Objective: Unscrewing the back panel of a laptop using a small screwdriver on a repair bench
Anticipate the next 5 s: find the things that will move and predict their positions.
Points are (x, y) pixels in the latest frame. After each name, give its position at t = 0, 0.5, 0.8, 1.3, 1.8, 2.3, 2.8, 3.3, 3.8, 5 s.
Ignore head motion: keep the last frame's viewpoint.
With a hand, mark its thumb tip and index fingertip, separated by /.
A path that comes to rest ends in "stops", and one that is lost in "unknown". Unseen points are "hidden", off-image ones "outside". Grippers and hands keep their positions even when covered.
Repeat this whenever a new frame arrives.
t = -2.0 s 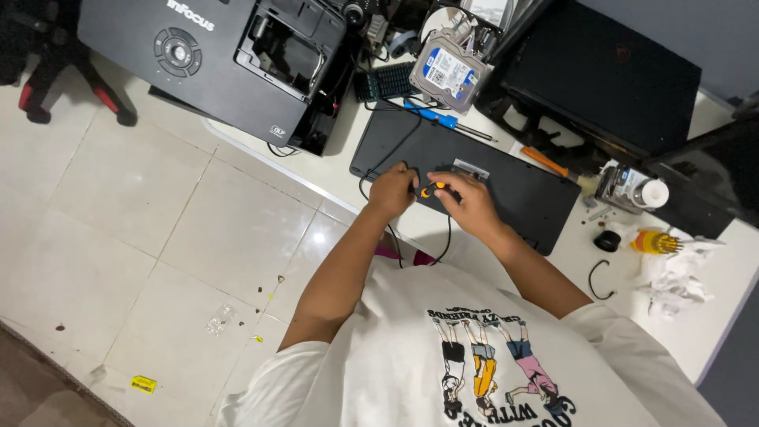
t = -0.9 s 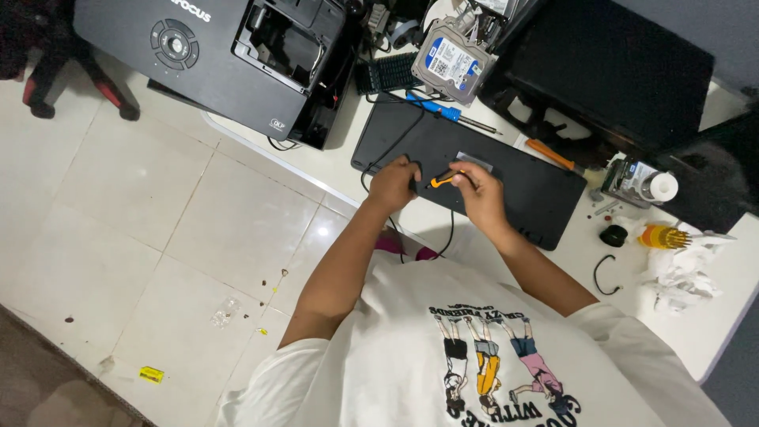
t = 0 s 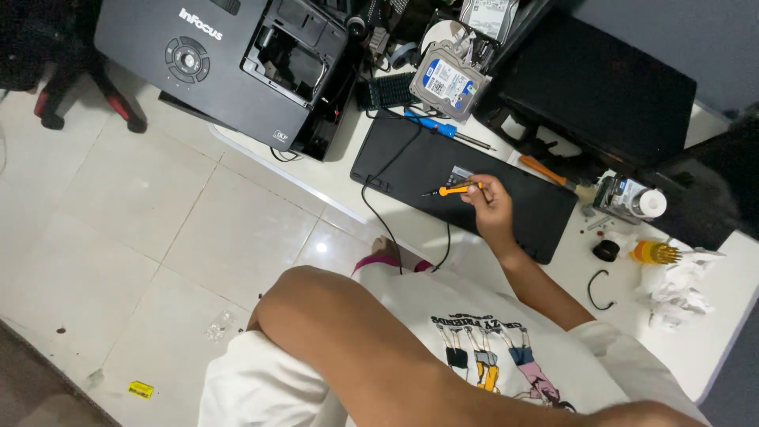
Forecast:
orange and black precision screwdriver: (454, 189) (462, 193) (464, 192) (446, 199) (434, 199) (426, 198) stops
left hand: (491, 267)/(502, 238) (502, 193)/(517, 164) (503, 147)/(517, 115) (414, 199)/(411, 165) (413, 212)/(411, 165) (412, 212)/(411, 165) (412, 212)/(411, 165) (413, 212)/(411, 165) (412, 212)/(411, 165) (403, 209)/(409, 170)
right hand: (470, 187)/(471, 178) (477, 190)/(478, 180) (491, 193)/(497, 185) (456, 200)/(453, 189) (442, 204)/(435, 197) (431, 203)/(425, 195) (430, 195)/(418, 189) (428, 194)/(417, 189) (428, 195)/(418, 188) (427, 197)/(424, 189)

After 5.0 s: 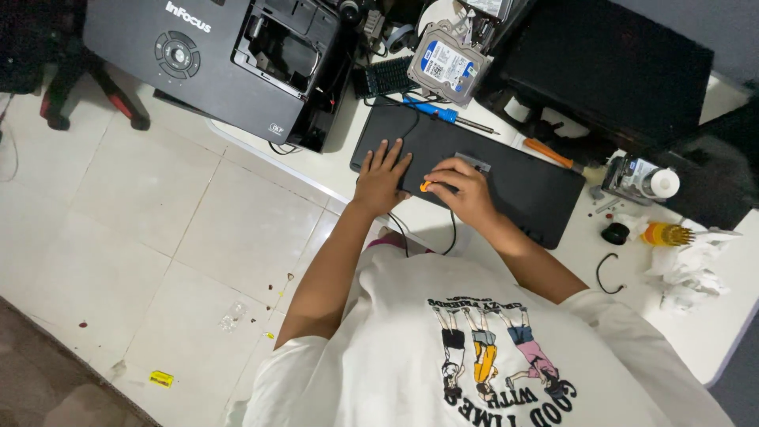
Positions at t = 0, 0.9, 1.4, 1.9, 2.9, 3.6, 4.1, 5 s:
orange and black precision screwdriver: (427, 185) (440, 184) (451, 199) (457, 193) (478, 195) (587, 201) (550, 170) (412, 157)
left hand: (406, 197)/(411, 156) (408, 204)/(418, 187) (405, 210)/(417, 185) (408, 213)/(413, 206) (383, 156)/(364, 131) (380, 146)/(363, 125) (384, 157)/(375, 133) (373, 179)/(366, 147)
right hand: (428, 184)/(425, 176) (446, 187)/(445, 178) (454, 206)/(453, 189) (461, 198)/(456, 187) (478, 200)/(478, 187) (583, 199)/(581, 204) (544, 175)/(554, 171) (416, 161)/(414, 151)

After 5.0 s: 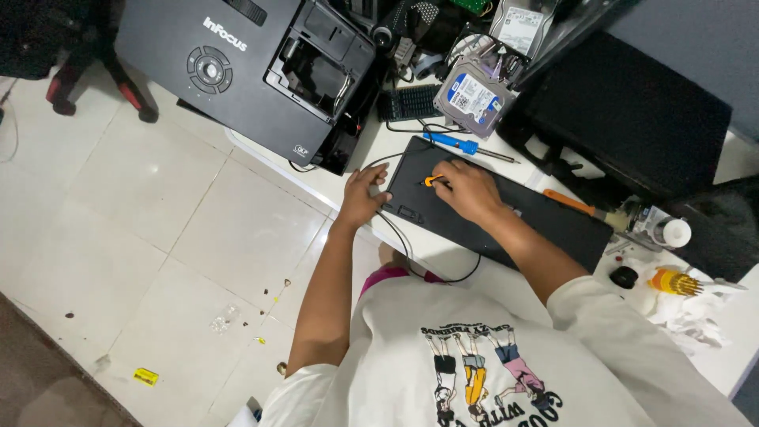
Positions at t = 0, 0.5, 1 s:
orange and black precision screwdriver: (433, 180) (425, 174) (415, 176)
right hand: (437, 184)/(435, 175) (421, 181)/(429, 171) (412, 181)/(423, 183)

